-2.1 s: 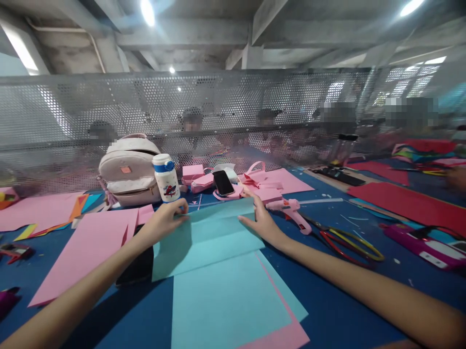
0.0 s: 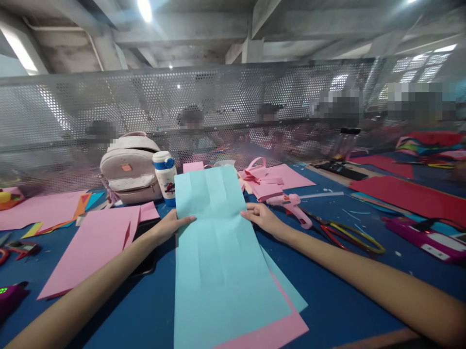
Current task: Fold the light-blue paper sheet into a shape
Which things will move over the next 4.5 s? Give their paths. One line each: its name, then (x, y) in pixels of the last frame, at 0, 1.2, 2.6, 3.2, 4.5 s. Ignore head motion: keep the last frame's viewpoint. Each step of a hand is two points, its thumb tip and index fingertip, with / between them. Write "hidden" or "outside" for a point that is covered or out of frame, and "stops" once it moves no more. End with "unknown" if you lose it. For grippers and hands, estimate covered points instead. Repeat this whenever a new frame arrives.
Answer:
creased light-blue paper sheet: (217, 221) (220, 210) (221, 227) stops
left hand: (199, 218)/(199, 212) (191, 214)/(194, 212) (204, 230)/(201, 220) (205, 230)/(204, 220) (204, 228)/(206, 224)
right hand: (240, 215)/(234, 213) (242, 213)/(238, 196) (237, 221)/(235, 212) stops

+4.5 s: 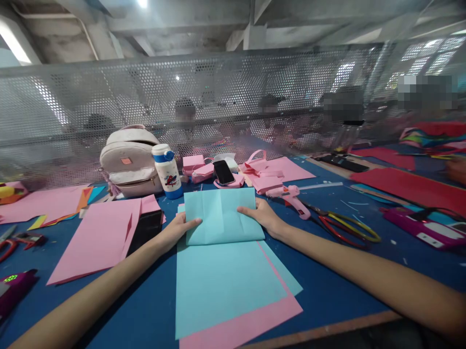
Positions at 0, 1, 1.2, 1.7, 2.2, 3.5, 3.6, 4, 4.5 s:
right hand: (236, 209)/(237, 203) (240, 206)/(239, 198) (240, 206)/(239, 199) (240, 205)/(239, 200) (241, 202)/(240, 197) stops

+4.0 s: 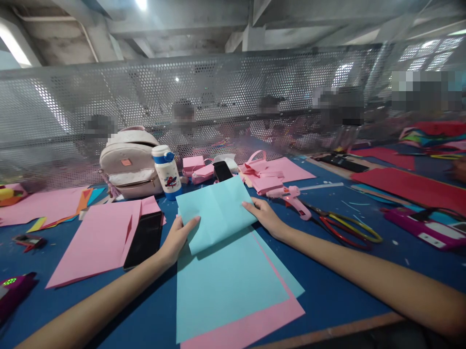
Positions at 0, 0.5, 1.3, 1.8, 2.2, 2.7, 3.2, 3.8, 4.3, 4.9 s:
creased light-blue paper sheet: (216, 213) (219, 219) (237, 265) (238, 259) (233, 252) (233, 243) (233, 244) (233, 246) (233, 246) (235, 255)
left hand: (202, 215)/(202, 213) (209, 223)/(206, 216) unknown
right hand: (241, 203)/(239, 206) (243, 201)/(238, 204) (227, 219)/(226, 221) (220, 219)/(213, 214) (213, 216)/(218, 218) (216, 215)/(221, 218) (216, 215)/(221, 218) (216, 214)/(220, 218) (215, 216)/(217, 213) (214, 214)/(217, 214)

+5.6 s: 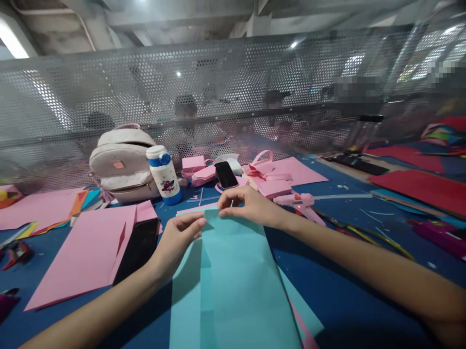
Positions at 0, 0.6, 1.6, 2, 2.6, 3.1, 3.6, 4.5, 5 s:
creased light-blue paper sheet: (240, 276) (244, 282) (243, 284) (241, 283) (213, 237) (219, 240) stops
left hand: (210, 218)/(215, 214) (210, 226)/(217, 222) (214, 226)/(209, 234) (212, 223)/(205, 232) (178, 195)/(177, 198) (184, 198)/(185, 198) (185, 199)/(182, 207) (183, 198)/(185, 201) (181, 198)/(184, 202)
right hand: (219, 215)/(219, 213) (219, 223)/(218, 219) (218, 223)/(213, 217) (217, 219)/(211, 214) (219, 198)/(216, 192) (224, 195)/(219, 188) stops

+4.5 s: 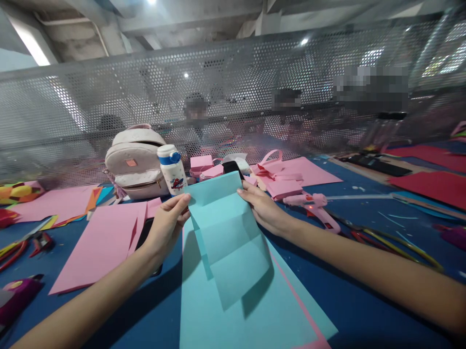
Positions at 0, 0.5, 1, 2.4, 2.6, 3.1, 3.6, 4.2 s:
creased light-blue paper sheet: (229, 236) (229, 237) (229, 237) (219, 249) (219, 249) (219, 254) (221, 260) (219, 247)
left hand: (193, 195)/(195, 198) (192, 195)/(194, 199) (193, 195)/(195, 199) (188, 197)/(187, 199) (189, 197)/(188, 200) (191, 199)/(189, 202) (194, 202)/(194, 204) (207, 193)/(208, 192)
right hand: (234, 190)/(231, 185) (234, 191)/(230, 185) (235, 190)/(230, 184) (235, 187)/(239, 192) (239, 181)/(240, 190) (242, 179)/(246, 190) (213, 196)/(209, 193) (204, 177)/(204, 181)

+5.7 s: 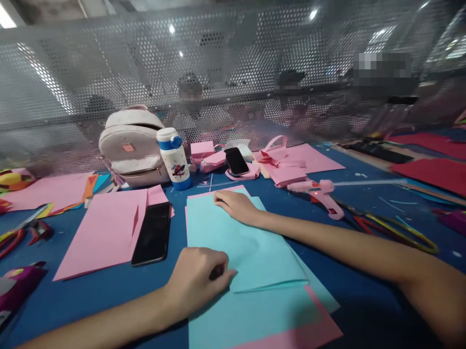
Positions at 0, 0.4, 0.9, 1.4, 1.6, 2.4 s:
left hand: (231, 272)/(219, 281) (227, 273)/(238, 265) (242, 307)/(241, 267) (231, 291)/(241, 281) (229, 286)/(239, 283) (229, 286)/(234, 281)

